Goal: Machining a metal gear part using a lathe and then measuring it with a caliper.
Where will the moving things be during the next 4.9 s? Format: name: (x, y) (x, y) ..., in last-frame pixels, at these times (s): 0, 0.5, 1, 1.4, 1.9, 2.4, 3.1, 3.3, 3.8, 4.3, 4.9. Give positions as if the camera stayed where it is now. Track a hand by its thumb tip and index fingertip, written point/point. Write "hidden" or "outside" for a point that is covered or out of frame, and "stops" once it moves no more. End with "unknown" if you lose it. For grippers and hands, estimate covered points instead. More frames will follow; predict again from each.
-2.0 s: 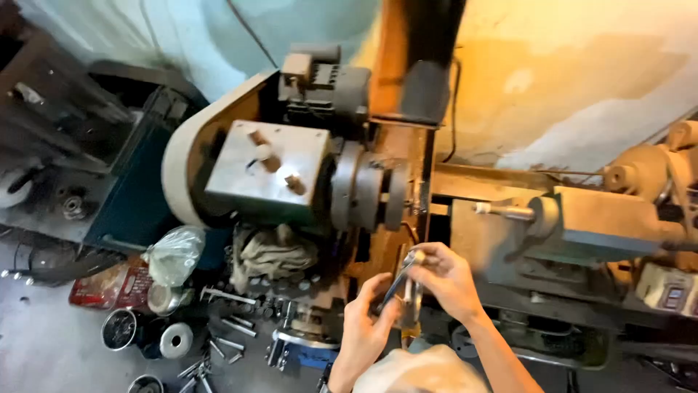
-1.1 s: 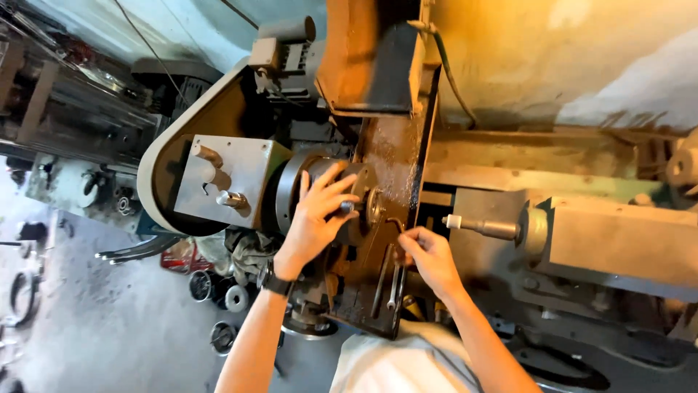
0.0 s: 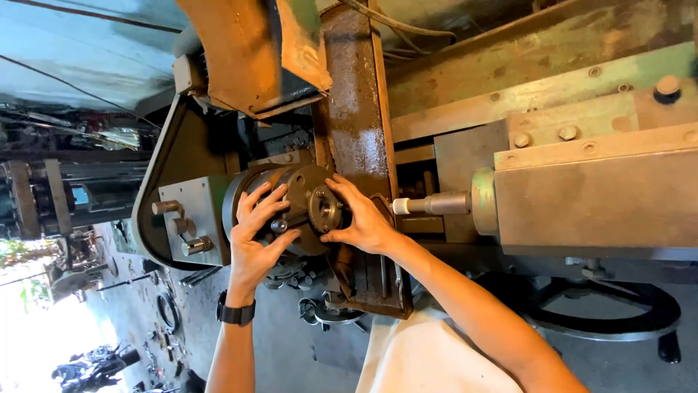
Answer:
round lathe chuck: (279, 207) (280, 207) (280, 208) (281, 209) (281, 209) (281, 211) (278, 214) (276, 218) (263, 229) stops
small metal ring plate: (324, 210) (325, 210) (325, 211) (327, 211) (327, 211) (328, 212) (329, 211) (330, 213) (344, 217) (348, 221) hidden
left hand: (298, 232)/(288, 206) (296, 237)/(294, 220) (294, 236)/(294, 219) (300, 232)/(293, 215) (300, 229)/(294, 216) (301, 228)/(294, 216) (300, 229)/(294, 217) (303, 233)/(295, 217) (335, 186)/(332, 177) (344, 189)/(340, 183) (348, 206)/(343, 195)
right hand: (324, 242)/(329, 180) (324, 242)/(329, 183) (326, 242)/(330, 182) (327, 242)/(330, 183) (327, 243)/(331, 182) (327, 244)/(332, 182) (329, 243)/(334, 183) (329, 243)/(333, 182) (335, 238)/(336, 189) (335, 239)/(336, 189) (343, 227)/(342, 191)

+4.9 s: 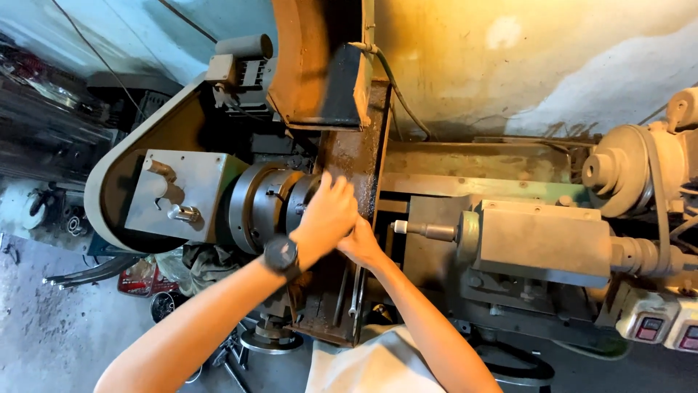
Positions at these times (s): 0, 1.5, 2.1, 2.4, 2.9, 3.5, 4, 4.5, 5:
round lathe chuck: (277, 207) (277, 207) (277, 207) (277, 207) (264, 216) (294, 209) stops
small steel wrench: (356, 294) (356, 294) (356, 294) (356, 294) (346, 308) (317, 300) (312, 239) (333, 240) (312, 230)
left hand: (345, 215)/(343, 205) (323, 227)/(329, 196) (323, 228)/(325, 199) (326, 225)/(328, 198) (273, 205)/(262, 179) (264, 173)/(249, 164) stops
right hand: (325, 238)/(333, 208) (319, 237)/(333, 196) (334, 217)/(340, 220) (331, 214)/(334, 221) (339, 276)/(349, 263) (323, 312)/(325, 306) (330, 256)/(332, 224) (344, 250)/(349, 230) (331, 250)/(329, 224)

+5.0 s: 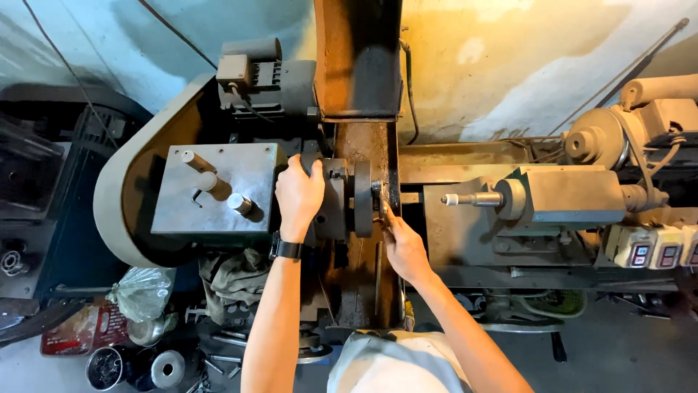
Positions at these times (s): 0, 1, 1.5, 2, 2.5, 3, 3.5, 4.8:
round lathe chuck: (338, 198) (335, 199) (336, 200) (335, 200) (334, 200) (332, 198) (333, 198) (304, 207)
small steel wrench: (385, 207) (396, 213) (384, 211) (398, 215) (384, 207) (387, 214) hidden (395, 279)
dark metal rod: (378, 277) (378, 277) (378, 277) (378, 277) (378, 277) (378, 277) (377, 254) (450, 214)
left hand: (317, 161)/(298, 155) (316, 215)/(289, 193) (315, 171)/(298, 161) (313, 186)/(295, 170) (316, 175)/(293, 158) (312, 186)/(292, 171) (312, 186)/(292, 171) (307, 254)/(288, 248)
right hand: (386, 232)/(385, 206) (394, 229)/(390, 205) (383, 234)/(385, 212) (394, 228)/(392, 210) (386, 227)/(385, 206) (387, 233)/(388, 211) (375, 285)/(368, 276) (420, 233)/(421, 231)

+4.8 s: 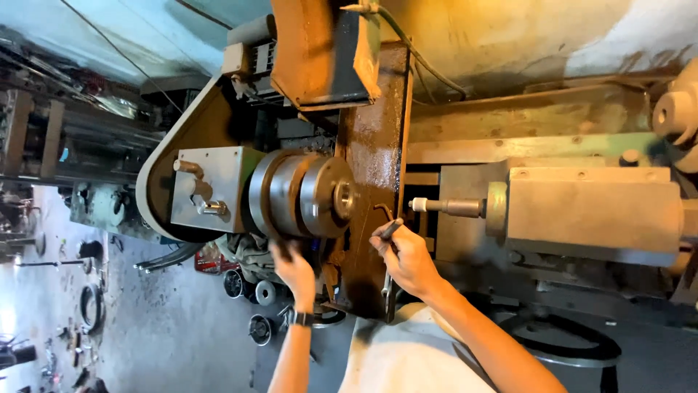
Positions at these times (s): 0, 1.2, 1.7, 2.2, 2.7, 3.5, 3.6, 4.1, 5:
dark metal rod: (389, 230) (339, 116) (343, 122) (290, 137) (354, 195) (398, 168) (392, 160) (391, 158) (310, 118)
left hand: (292, 243)/(277, 235) (263, 154)/(255, 146) (267, 152)/(259, 143) (273, 155)/(260, 158) (267, 165)/(258, 163) (273, 146)/(265, 138) (283, 151)/(273, 149) (293, 256)/(282, 245) (275, 150)/(267, 154)
right hand: (376, 241)/(377, 238) (328, 129)/(334, 129) (350, 118)/(347, 118) (317, 122)/(315, 122) (362, 186)/(360, 177) (375, 168)/(377, 163) (368, 162)/(371, 158) (367, 157)/(370, 159) (307, 133)/(324, 137)

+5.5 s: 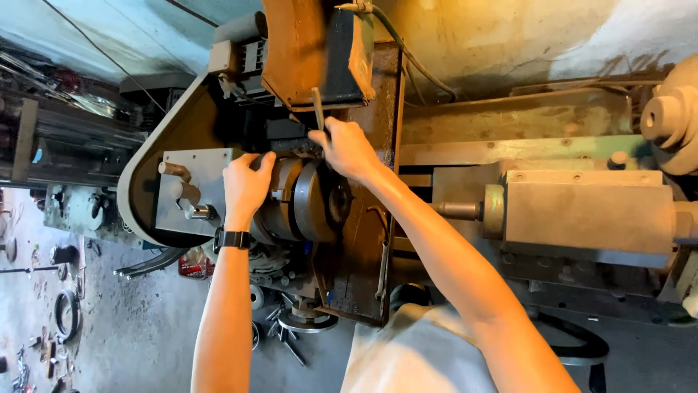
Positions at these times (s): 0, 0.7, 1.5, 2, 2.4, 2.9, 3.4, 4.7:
round lathe chuck: (297, 200) (297, 200) (302, 201) (309, 198) (311, 195) (312, 197) (311, 197) (301, 203)
small steel wrench: (382, 273) (382, 273) (382, 273) (381, 262) (380, 253) (379, 241) (369, 208) (371, 203)
dark metal rod: (320, 118) (342, 120) (366, 267) (351, 294) stops
left hand: (272, 153)/(261, 154) (261, 175)/(247, 172) (267, 167)/(258, 155) (276, 159)/(265, 161) (280, 158)/(268, 164) (282, 161)/(269, 167) (281, 161)/(268, 165) (270, 176)/(254, 160)
right hand: (308, 133)/(324, 135) (329, 106)/(338, 118) (379, 257)/(377, 251) (377, 268)/(372, 256) (378, 262)/(384, 253) (380, 240)/(377, 227) (369, 216)/(370, 204) (372, 217)/(372, 207)

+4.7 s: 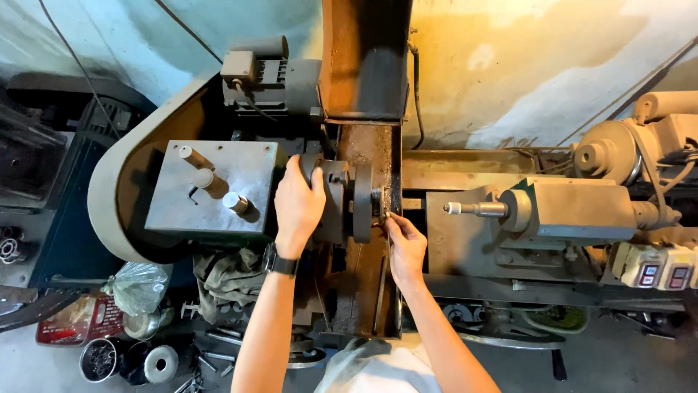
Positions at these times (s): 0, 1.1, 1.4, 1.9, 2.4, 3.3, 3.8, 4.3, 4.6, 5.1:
small steel wrench: (387, 212) (399, 216) (386, 211) (397, 223) (388, 298) stops
dirty olive rag: (229, 279) (229, 279) (229, 279) (229, 279) (229, 279) outside (256, 336) (253, 345) (251, 313) (237, 310)
left hand: (318, 168)/(297, 153) (311, 219)/(288, 200) (318, 174)/(296, 154) (317, 176)/(298, 162) (275, 272)/(258, 265) outside (250, 337)/(237, 321) (233, 383)/(251, 337) (260, 391)/(262, 349) (219, 327)/(207, 320)
right hand: (392, 222)/(389, 214) (402, 220)/(400, 212) (389, 220)/(387, 213) (391, 227)/(391, 220) (411, 285)/(418, 267) (273, 332)/(267, 316) (234, 355)/(221, 318) (250, 377)/(236, 314) (256, 316)/(241, 281) (276, 385)/(267, 334)

